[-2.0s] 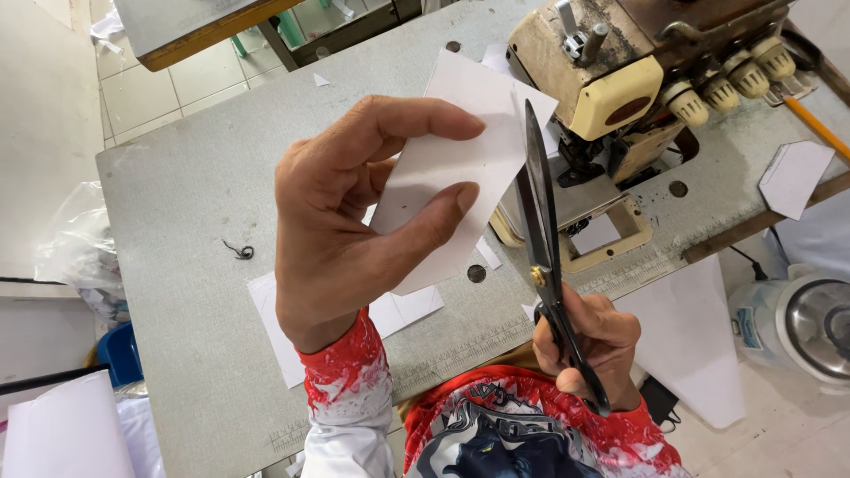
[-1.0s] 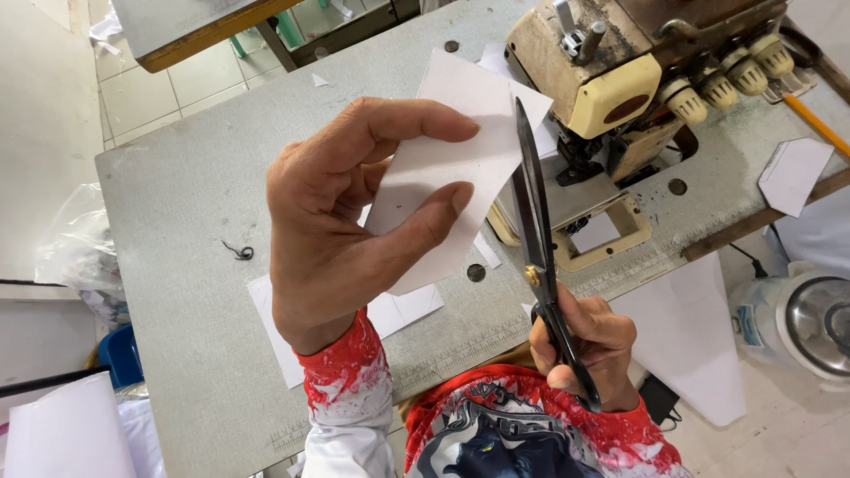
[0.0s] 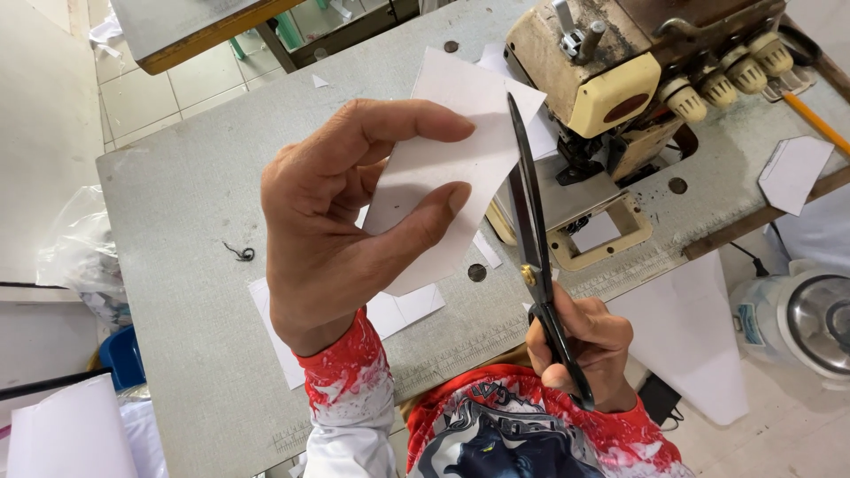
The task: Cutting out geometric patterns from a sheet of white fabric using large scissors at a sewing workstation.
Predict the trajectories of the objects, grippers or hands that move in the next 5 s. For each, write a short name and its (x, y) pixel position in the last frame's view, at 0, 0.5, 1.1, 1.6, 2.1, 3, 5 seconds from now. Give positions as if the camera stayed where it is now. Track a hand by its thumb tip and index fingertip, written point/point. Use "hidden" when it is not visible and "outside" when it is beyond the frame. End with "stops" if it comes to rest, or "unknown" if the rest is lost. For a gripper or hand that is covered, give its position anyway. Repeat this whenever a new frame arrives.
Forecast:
large black scissors: (537, 275) (538, 267) (567, 249) (603, 256) (609, 253) (606, 254) (529, 305)
white fabric piece with clipped corners: (446, 161) (454, 167) (393, 90) (446, 121) (485, 108) (514, 112) (515, 153)
left hand: (469, 186)/(451, 137) (473, 193)/(460, 141) (412, 133)/(342, 15) (438, 99)/(426, 85) (479, 77)/(450, 41) (502, 79)/(492, 66) outside
right hand: (546, 376)/(549, 288) (544, 376)/(550, 284) (562, 352)/(586, 271) (590, 345)/(623, 277) (600, 345)/(630, 273) (599, 344)/(627, 274) (546, 381)/(542, 320)

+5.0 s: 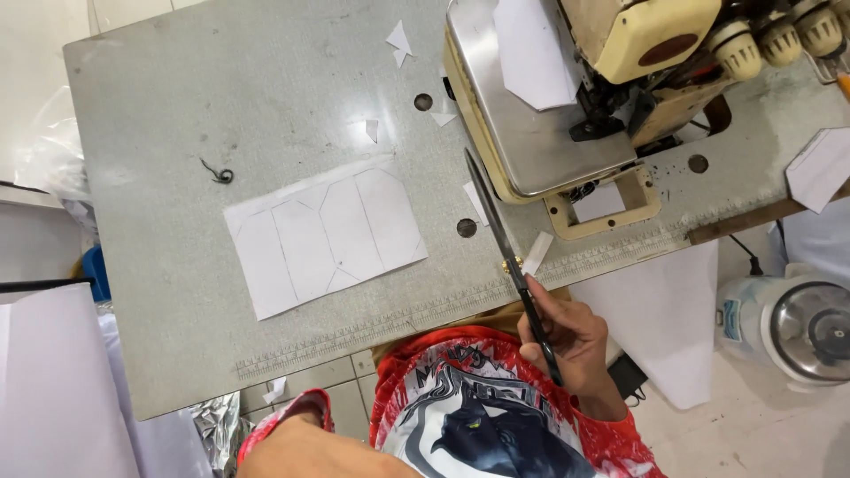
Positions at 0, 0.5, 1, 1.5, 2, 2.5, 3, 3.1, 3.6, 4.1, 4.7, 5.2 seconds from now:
large black scissors: (514, 268) (493, 288) (510, 322) (528, 312) (527, 315) (525, 344) (515, 342) (514, 340) (517, 343) (508, 340) (509, 340) (498, 332)
white fabric sheet with pencil outlines: (324, 235) (324, 233) (336, 237) (327, 231) (352, 236) (351, 247) (355, 237) stops
left hand: (443, 461)/outside (419, 265)/(387, 202) (415, 268)/(410, 246) (399, 303)/(413, 261) (333, 308)/(348, 272) (395, 285)/(379, 252) (392, 281)/(382, 251) (392, 280)/(381, 250) (392, 279)/(381, 251) (392, 280)/(382, 252) (394, 283)/(384, 254) (397, 285)/(385, 257)
right hand: (518, 347)/(525, 285) (531, 366)/(516, 301) (572, 378)/(533, 334) (577, 380)/(551, 324) (571, 384)/(552, 326) (568, 408)/(547, 349) (550, 409)/(537, 351) (547, 409)/(535, 350) (549, 417)/(538, 353) (542, 407)/(529, 350) (554, 407)/(531, 350) (524, 404)/(519, 343)

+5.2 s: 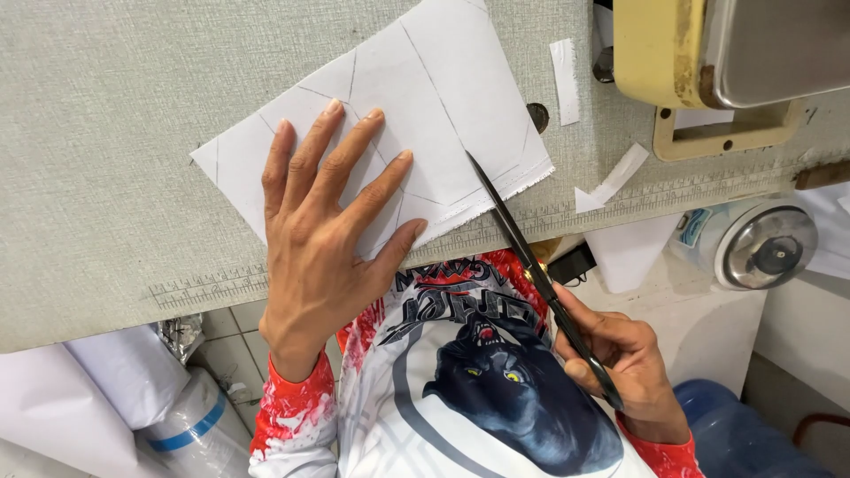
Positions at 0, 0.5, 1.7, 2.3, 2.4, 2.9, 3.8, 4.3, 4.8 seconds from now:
large black scissors: (535, 271) (532, 270) (520, 250) (518, 245) (517, 242) (512, 238) (508, 231) (504, 215) (505, 214)
right hand: (563, 369)/(559, 287) (557, 369)/(557, 290) (544, 350)/(546, 269) (542, 346)/(544, 264) (541, 343)/(541, 259) (532, 338)/(538, 259) (529, 332)/(533, 250) (529, 321)/(532, 236) (529, 319)/(534, 234)

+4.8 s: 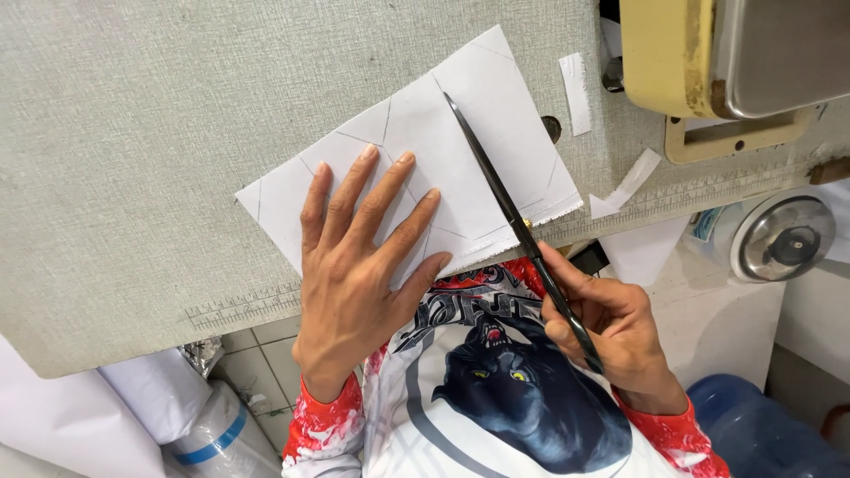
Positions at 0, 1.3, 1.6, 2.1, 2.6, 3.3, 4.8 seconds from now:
large black scissors: (519, 227) (516, 210) (515, 209) (514, 203) (587, 219) (672, 239) (548, 90)
white fabric sheet with pencil outlines: (410, 170) (410, 170) (410, 170) (410, 170) (343, 198) (352, 172) (352, 172)
narrow rectangular white fabric piece: hidden hidden hidden hidden (523, 143) (531, 179) hidden
left hand: (451, 248)/(437, 195) (451, 250)/(436, 197) (452, 250)/(438, 198) (451, 250)/(438, 197) (445, 230)/(431, 160) (525, 206)/(567, 158) unknown
right hand: (548, 329)/(548, 245) (546, 310)/(541, 224) (543, 307)/(543, 224) (540, 303)/(539, 219) (598, 324)/(615, 242) (650, 340)/(692, 259) (528, 212)/(578, 102)

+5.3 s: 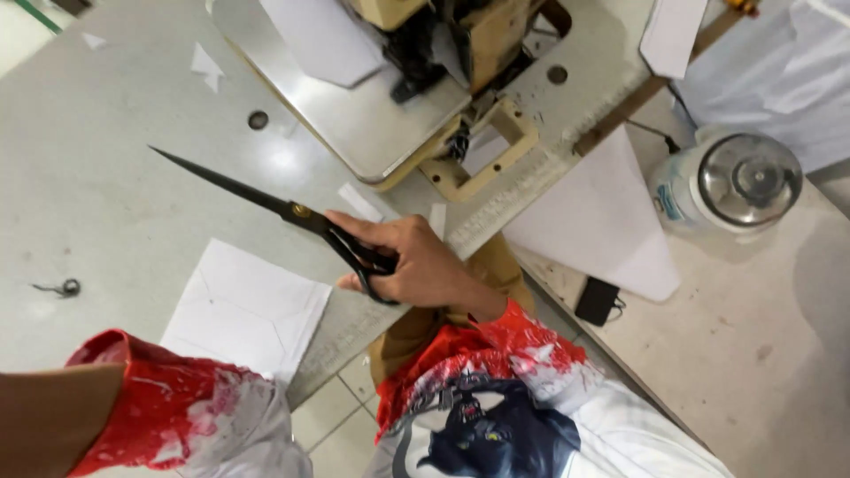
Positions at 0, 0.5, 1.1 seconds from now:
large black scissors: (303, 215) (304, 234) (302, 215)
right hand: (346, 282)/(330, 219) (344, 303)/(328, 225) (340, 287)/(326, 216)

